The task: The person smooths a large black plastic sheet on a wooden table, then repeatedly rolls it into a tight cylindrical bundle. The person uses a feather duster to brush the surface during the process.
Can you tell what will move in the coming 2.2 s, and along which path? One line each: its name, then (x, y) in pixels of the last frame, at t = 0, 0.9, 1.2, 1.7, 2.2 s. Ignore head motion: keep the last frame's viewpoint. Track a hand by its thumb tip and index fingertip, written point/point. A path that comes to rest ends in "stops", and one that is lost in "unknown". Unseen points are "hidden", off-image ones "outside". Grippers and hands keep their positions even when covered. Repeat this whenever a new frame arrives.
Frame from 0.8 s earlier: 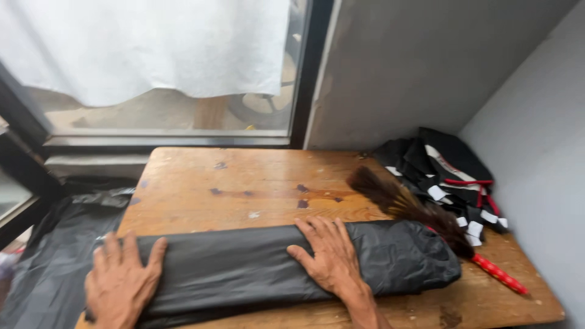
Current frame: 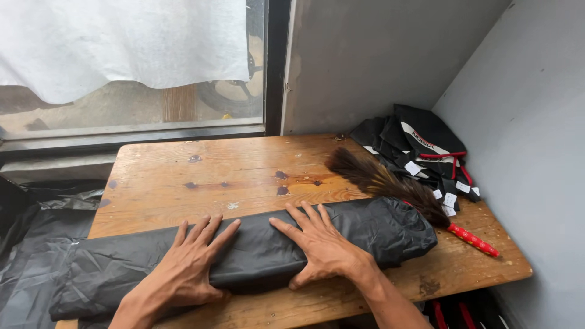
left hand: (225, 300)/(237, 222) (257, 258)/(243, 220) (259, 255)/(244, 219) (260, 254)/(244, 220) (254, 253)/(234, 221)
right hand: (293, 293)/(271, 220) (256, 249)/(276, 207) (309, 231)/(332, 196) (368, 222)/(388, 199) (290, 240)/(301, 203)

